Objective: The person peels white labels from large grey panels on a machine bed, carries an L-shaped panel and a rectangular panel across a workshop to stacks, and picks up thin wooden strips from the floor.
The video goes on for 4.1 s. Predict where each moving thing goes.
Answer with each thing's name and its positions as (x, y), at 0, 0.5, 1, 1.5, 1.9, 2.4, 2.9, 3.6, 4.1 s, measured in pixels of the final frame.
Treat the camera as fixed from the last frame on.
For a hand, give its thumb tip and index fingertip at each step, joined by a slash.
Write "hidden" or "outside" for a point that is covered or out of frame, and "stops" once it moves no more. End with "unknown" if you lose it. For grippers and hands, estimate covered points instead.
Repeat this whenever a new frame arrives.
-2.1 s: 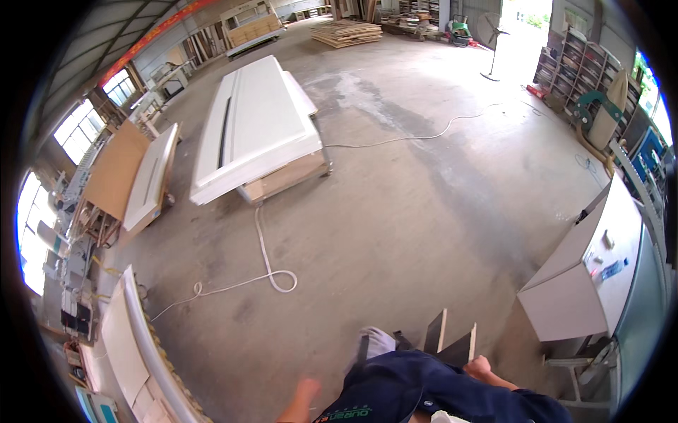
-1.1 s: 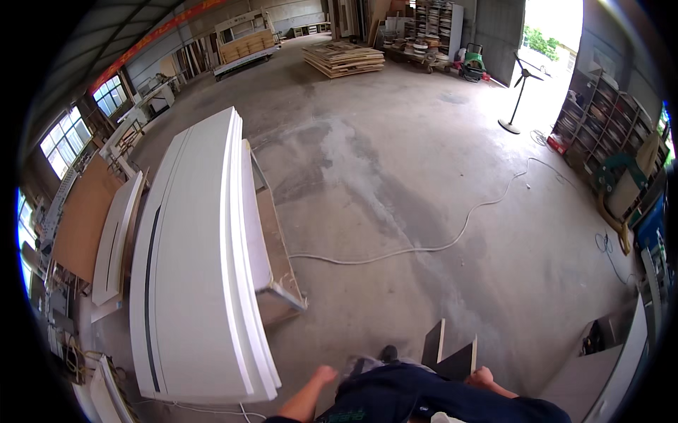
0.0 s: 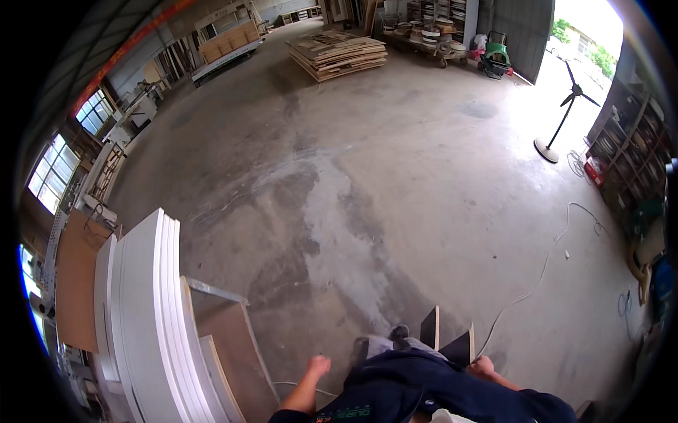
L-shaped grey panel: (449, 345) (460, 273) (451, 205) (436, 153) (411, 114) (380, 95) (376, 69) (357, 56) (343, 53)
left hand: (329, 362)/(329, 366) (339, 263)/(339, 268) (363, 161)/(361, 165) (355, 168)/(353, 171) (392, 78)/(395, 88) (372, 64)/(374, 67) (364, 42)/(365, 43) (349, 36)/(348, 38) (341, 28)/(339, 30)
right hand: (468, 371)/(472, 370) (477, 278)/(477, 278) (460, 190)/(463, 194) (447, 131)/(450, 132) (412, 79)/(415, 83) (387, 57)/(388, 59) (387, 52)/(389, 55) (368, 42)/(368, 45) (353, 41)/(352, 46)

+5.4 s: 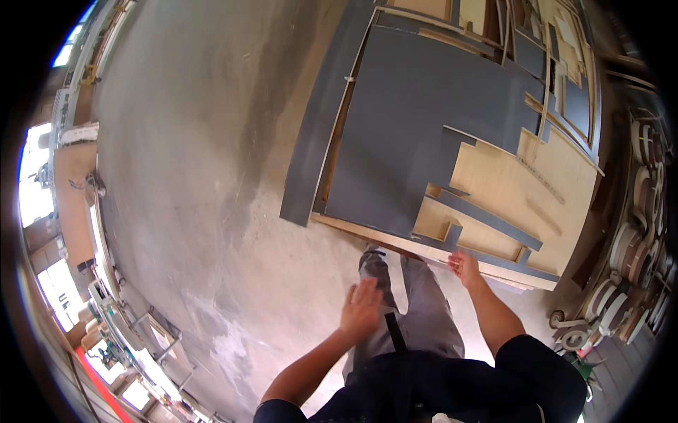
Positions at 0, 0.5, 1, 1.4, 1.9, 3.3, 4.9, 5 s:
L-shaped grey panel: (413, 122) (413, 129) (402, 131) (402, 131) (402, 131) (386, 161) (369, 148) (300, 157)
left hand: (377, 306)/(378, 291) (354, 319)/(349, 307) (340, 329)/(334, 318) (334, 325)/(326, 315) (347, 361)/(344, 355) (435, 257)/(436, 223) (406, 244)/(409, 246) (402, 243)/(405, 245)
right hand: (460, 246)/(452, 251) (419, 195)/(427, 196) (411, 221)/(430, 210) (421, 278)/(432, 270) (391, 236)/(389, 207) (492, 190)/(471, 189) (475, 273)/(483, 258) (474, 275)/(482, 260)

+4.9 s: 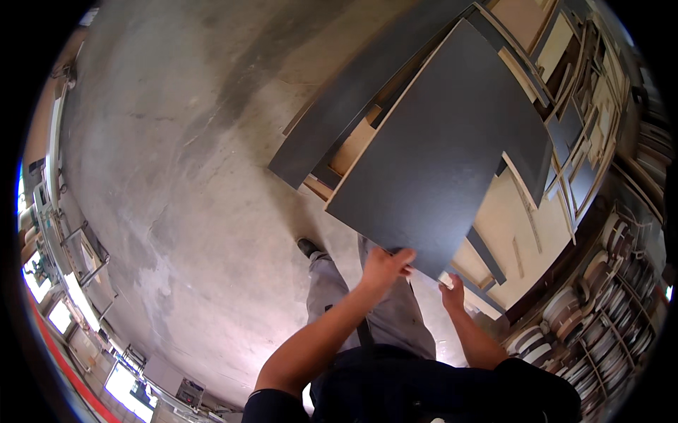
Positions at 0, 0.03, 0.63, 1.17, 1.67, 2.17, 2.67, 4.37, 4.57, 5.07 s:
L-shaped grey panel: (445, 148) (443, 146) (403, 146) (389, 172) (220, 371) (220, 371) hidden hidden hidden hidden
left hand: (411, 250)/(410, 252) (402, 246)/(402, 247) (312, 301)/(306, 298) (322, 302)/(320, 297) (278, 315)/(279, 308) (283, 348)/(287, 347) (257, 350)/(258, 350) (171, 365)/(174, 363) (162, 367)/(165, 366) (176, 359)/(178, 357)
right hand: (439, 286)/(451, 273) (439, 287)/(449, 275) (429, 180)/(440, 186) (422, 190)/(441, 182) (356, 262)/(360, 257) (239, 263)/(241, 259) (173, 284)/(174, 276) (121, 389)/(119, 389) (118, 392)/(117, 394) (114, 385)/(113, 387)

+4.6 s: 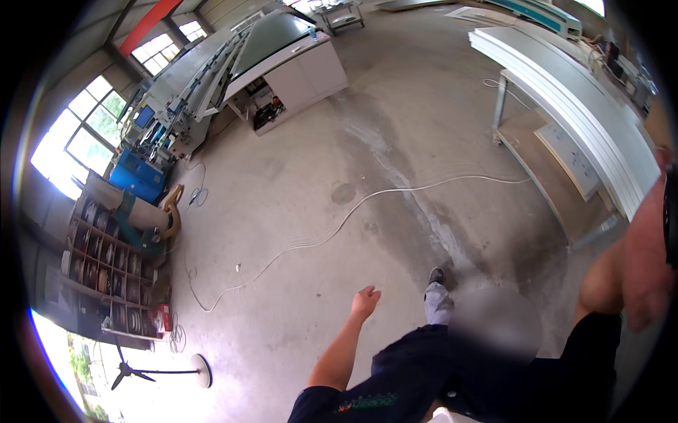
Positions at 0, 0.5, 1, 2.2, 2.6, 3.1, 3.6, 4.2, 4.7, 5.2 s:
left hand: (376, 297)/(371, 294) (360, 282)/(358, 283) (376, 115)/(375, 118) (386, 58)/(384, 61) (394, 67)/(393, 70) (394, 30)/(393, 33) (384, 38)/(384, 40) (376, 15)/(375, 17) (365, 12)/(364, 13) (352, 11)/(347, 12)
right hand: (635, 240)/(647, 158) (452, 1)/outside outside (436, 37)/(437, 38) (415, 22)/(415, 23) (440, 39)/(440, 41) (418, 14)/(419, 15) (412, 20)/(413, 21) (391, 6)/(391, 7) (392, 11)/(393, 12)

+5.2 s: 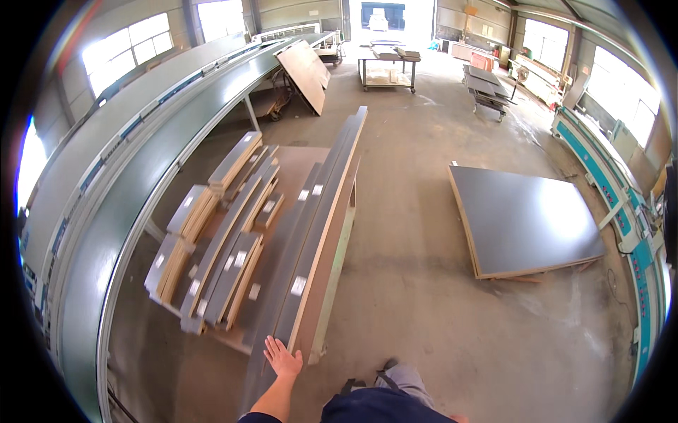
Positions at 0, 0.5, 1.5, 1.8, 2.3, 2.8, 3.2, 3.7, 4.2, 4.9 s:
left hand: (298, 353)/(274, 340) (326, 267)/(299, 262) (353, 145)/(336, 139) (362, 135)/(350, 129) (446, 107)/(445, 107) (446, 123)/(444, 125) (489, 118)/(487, 119) (513, 121)/(511, 124) (534, 132)/(531, 132) (551, 143)/(549, 143)
right hand: (446, 416)/(447, 416) (462, 263)/(461, 264) (457, 170)/(456, 171) (459, 137)/(460, 139) (467, 168)/(467, 169) (500, 135)/(501, 139) (509, 147)/(508, 148) (534, 153)/(533, 154) (556, 149)/(556, 150) (570, 166)/(570, 169)

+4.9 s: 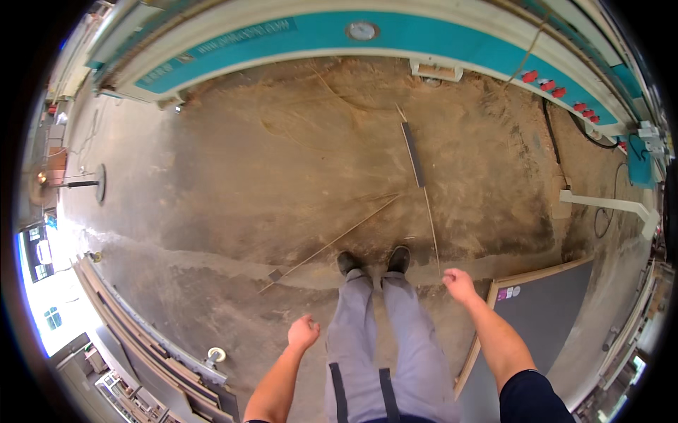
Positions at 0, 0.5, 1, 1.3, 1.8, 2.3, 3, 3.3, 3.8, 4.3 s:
thin wooden strip: (331, 243) (348, 238) (321, 219) (277, 184) (267, 286) (376, 410) (235, 317) (110, 240) (37, 220) hidden
thin wooden strip with wider grey section: (422, 184) (429, 187) (404, 154) (309, 206) (275, 266) (210, 256) (130, 236) (104, 227) (46, 208) hidden
thin wooden strip: hidden hidden hidden hidden hidden (339, 101) (304, 122) (163, 71) (62, 125) hidden
left hand: (318, 325)/(310, 319) (328, 257)/(323, 253) (305, 260)/(303, 249) (292, 205)/(281, 207) (284, 322)/(282, 323) outside (279, 374)/(285, 379) (132, 267)/(138, 269) (51, 206)/(53, 207) unknown
right hand: (446, 278)/(447, 273) (435, 204)/(442, 204) (420, 172)/(420, 176) (316, 226)/(319, 225) (342, 141)/(342, 141) (353, 106)/(351, 102) (358, 122)/(355, 119) (176, 89)/(182, 86) (67, 129)/(72, 126) unknown

